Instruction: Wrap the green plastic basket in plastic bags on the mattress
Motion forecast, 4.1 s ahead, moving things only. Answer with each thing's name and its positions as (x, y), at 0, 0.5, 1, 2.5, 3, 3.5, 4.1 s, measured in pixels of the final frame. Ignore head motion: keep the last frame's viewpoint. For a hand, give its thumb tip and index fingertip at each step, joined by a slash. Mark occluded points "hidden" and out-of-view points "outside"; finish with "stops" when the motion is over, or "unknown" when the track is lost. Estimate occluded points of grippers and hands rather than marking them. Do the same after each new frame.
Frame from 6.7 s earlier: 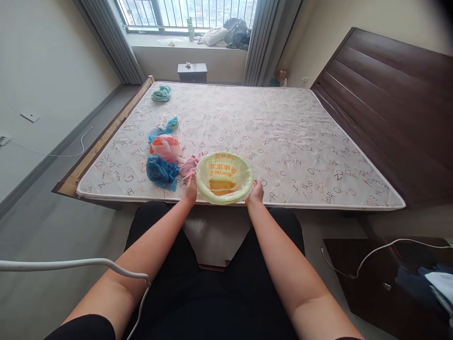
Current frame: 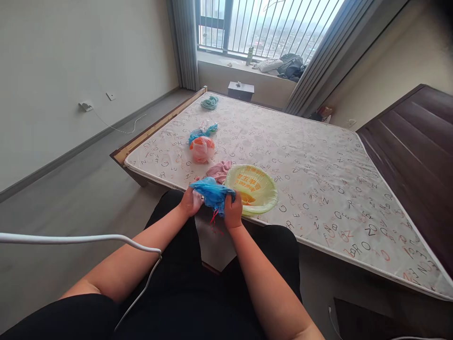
blue plastic bag: (212, 194) (205, 190) (211, 207) (212, 214) (207, 219) (209, 220) (215, 211)
left hand: (200, 181)/(205, 179) (215, 193)/(216, 197) (218, 206)/(219, 205) (224, 218)/(226, 217) (223, 217)/(222, 214) (222, 213)/(224, 215) (219, 207)/(221, 209)
right hand: (229, 193)/(227, 191) (204, 208)/(204, 203) (210, 203)/(215, 187) (213, 203)/(217, 202) (212, 207)/(212, 201) (217, 211)/(216, 204) (221, 203)/(221, 198)

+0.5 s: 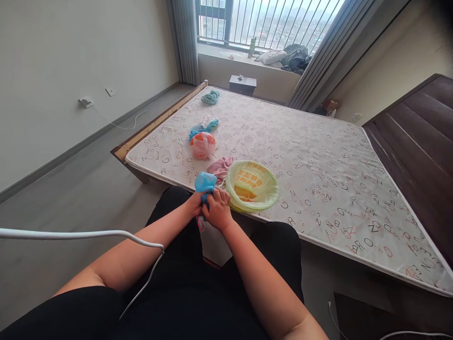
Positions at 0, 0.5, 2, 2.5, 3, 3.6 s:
blue plastic bag: (206, 186) (212, 203) (212, 210) (207, 214) (210, 216) (216, 206)
left hand: (216, 189)/(217, 192) (219, 201)/(220, 201) (225, 214)/(227, 213) (224, 212)/(223, 210) (223, 209)/(225, 211) (220, 203)/(222, 205)
right hand: (205, 204)/(205, 199) (211, 199)/(216, 183) (214, 199)/(217, 198) (212, 203)/(213, 197) (217, 207)/(217, 200) (221, 199)/(222, 194)

